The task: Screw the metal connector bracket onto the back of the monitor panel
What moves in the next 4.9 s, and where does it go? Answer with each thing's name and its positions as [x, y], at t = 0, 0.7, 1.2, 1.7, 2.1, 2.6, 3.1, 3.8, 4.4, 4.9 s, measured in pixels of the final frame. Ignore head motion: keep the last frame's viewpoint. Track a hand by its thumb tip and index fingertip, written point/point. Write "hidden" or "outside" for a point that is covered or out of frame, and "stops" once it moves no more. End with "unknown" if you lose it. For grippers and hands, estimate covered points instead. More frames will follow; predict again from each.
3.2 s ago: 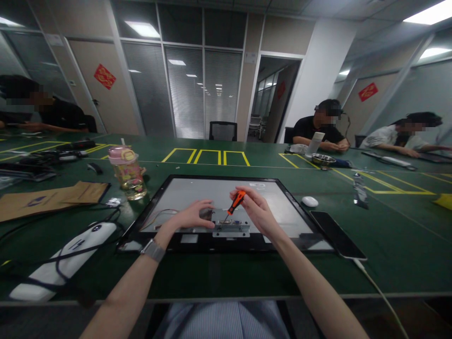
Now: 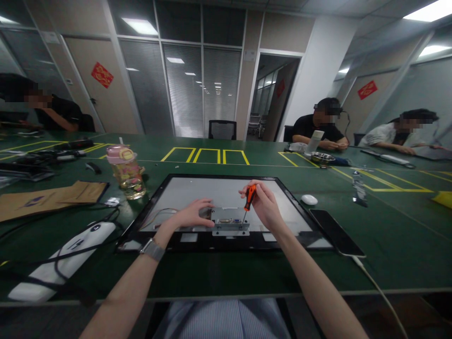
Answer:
right hand: [257, 184]/[249, 186] [248, 192]/[246, 184] [249, 192]/[250, 189] [255, 188]/[251, 191] [252, 189]/[249, 191] [250, 190]/[244, 185] [250, 191]/[248, 185] [257, 189]/[251, 185] [252, 190]/[248, 190] [257, 186]/[251, 192]

